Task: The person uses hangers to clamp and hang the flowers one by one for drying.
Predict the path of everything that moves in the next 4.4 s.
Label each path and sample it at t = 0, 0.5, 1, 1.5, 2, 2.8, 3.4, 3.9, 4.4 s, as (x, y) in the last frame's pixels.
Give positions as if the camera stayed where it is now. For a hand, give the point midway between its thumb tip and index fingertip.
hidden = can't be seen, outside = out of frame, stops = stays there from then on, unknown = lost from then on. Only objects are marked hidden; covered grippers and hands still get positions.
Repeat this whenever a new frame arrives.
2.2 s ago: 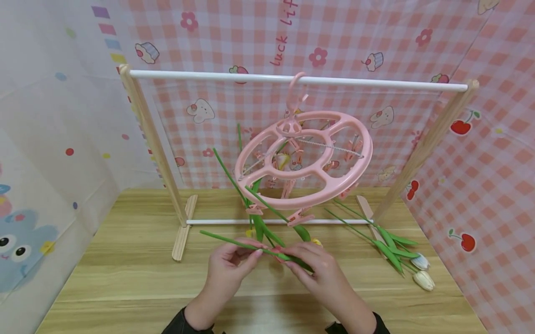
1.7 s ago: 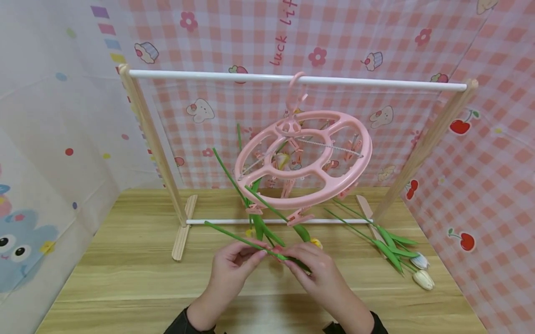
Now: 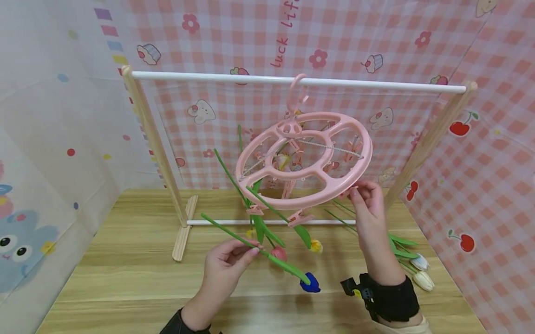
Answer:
dark blue tulip: (267, 255) (268, 254) (269, 254) (269, 249) (269, 243) (272, 231) (275, 226) stops
left hand: (256, 245) (256, 245) (257, 242) (257, 239) (258, 234) (260, 222) (265, 220) stops
right hand: (349, 184) (344, 188) (335, 193) (328, 201) (318, 206) (304, 211) (302, 212) stops

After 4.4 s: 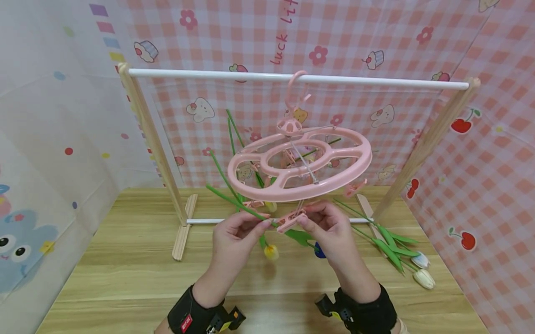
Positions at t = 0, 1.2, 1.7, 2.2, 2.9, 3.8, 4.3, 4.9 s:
dark blue tulip: (273, 223) (274, 224) (275, 222) (290, 214) stops
left hand: (267, 218) (267, 218) (265, 215) (259, 216) (238, 213) (181, 193) (166, 175) (172, 175)
right hand: (299, 213) (298, 213) (295, 213) (300, 213) (320, 208) (363, 236) (372, 240) (371, 241)

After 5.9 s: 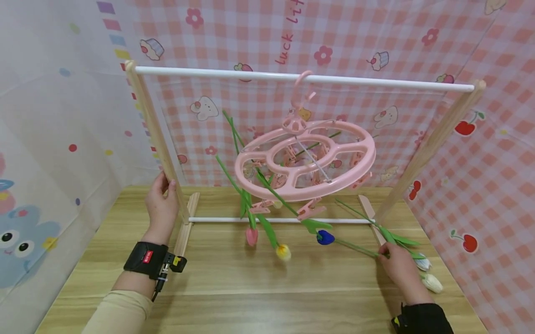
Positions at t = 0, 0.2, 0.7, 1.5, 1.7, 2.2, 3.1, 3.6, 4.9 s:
cream white tulip: (379, 256) (381, 249) (379, 242) (376, 236) (375, 235) (374, 235) (343, 235) (307, 239) (280, 235)
left hand: (175, 174) (174, 174) (175, 174) (174, 174) (174, 174) (166, 174) (236, 216) (266, 236) (249, 227)
right hand: (373, 250) (374, 245) (370, 236) (369, 230) (368, 230) (367, 231) (337, 234) (310, 237) (302, 239)

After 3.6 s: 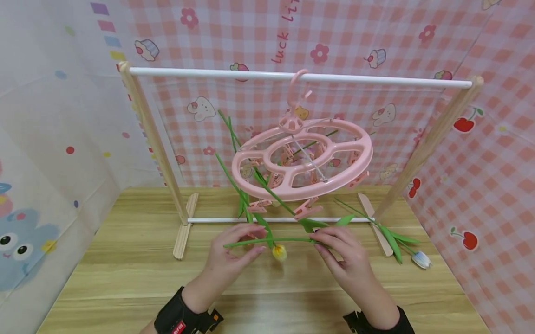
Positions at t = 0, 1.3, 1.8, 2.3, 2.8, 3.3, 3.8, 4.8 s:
cream white tulip: (301, 239) (273, 235) (267, 233) (264, 236) stops
left hand: (263, 236) (246, 228) (242, 223) (256, 230) stops
right hand: (308, 236) (300, 239) (298, 239) (298, 243) (300, 243) (358, 196) (359, 173) (344, 187)

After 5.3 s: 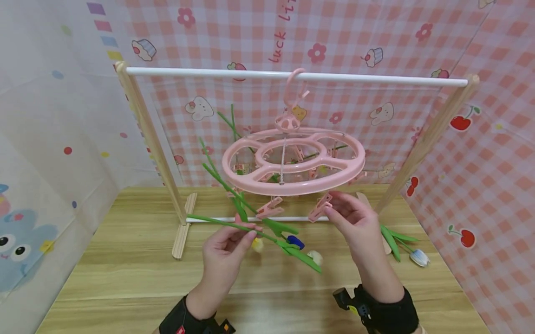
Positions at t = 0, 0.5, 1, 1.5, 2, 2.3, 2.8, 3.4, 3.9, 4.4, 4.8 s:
cream white tulip: (262, 235) (264, 225) (267, 221) (270, 218) (271, 218) (272, 219) (276, 216) (314, 217) stops
left hand: (255, 228) (253, 221) (258, 214) (262, 210) (263, 210) (262, 209) (256, 209) (251, 213) (237, 209) (226, 207) (210, 202)
right hand: (323, 199) (307, 207) (308, 208) (304, 210) (303, 211) (300, 211) (300, 211) (302, 210) (305, 207) (325, 210) (349, 213)

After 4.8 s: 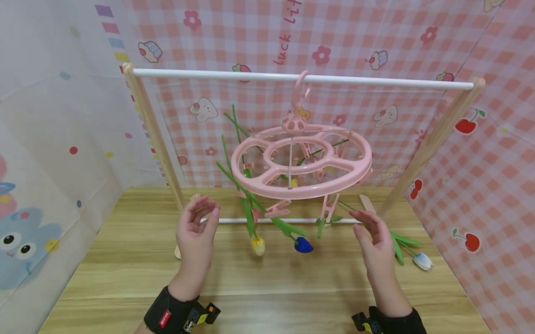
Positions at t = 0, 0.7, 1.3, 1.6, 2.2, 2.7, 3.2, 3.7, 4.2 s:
pale blue and white tulip: (394, 238) (394, 238) (387, 234) (386, 234) (386, 233) (383, 235) (384, 237) (382, 241) (379, 248)
left hand: (214, 202) (185, 191) (174, 181) (174, 176) (181, 179) stops
right hand: (352, 215) (372, 228) (387, 234) (384, 231) (380, 230) (379, 233) (381, 236) (380, 242) (375, 246)

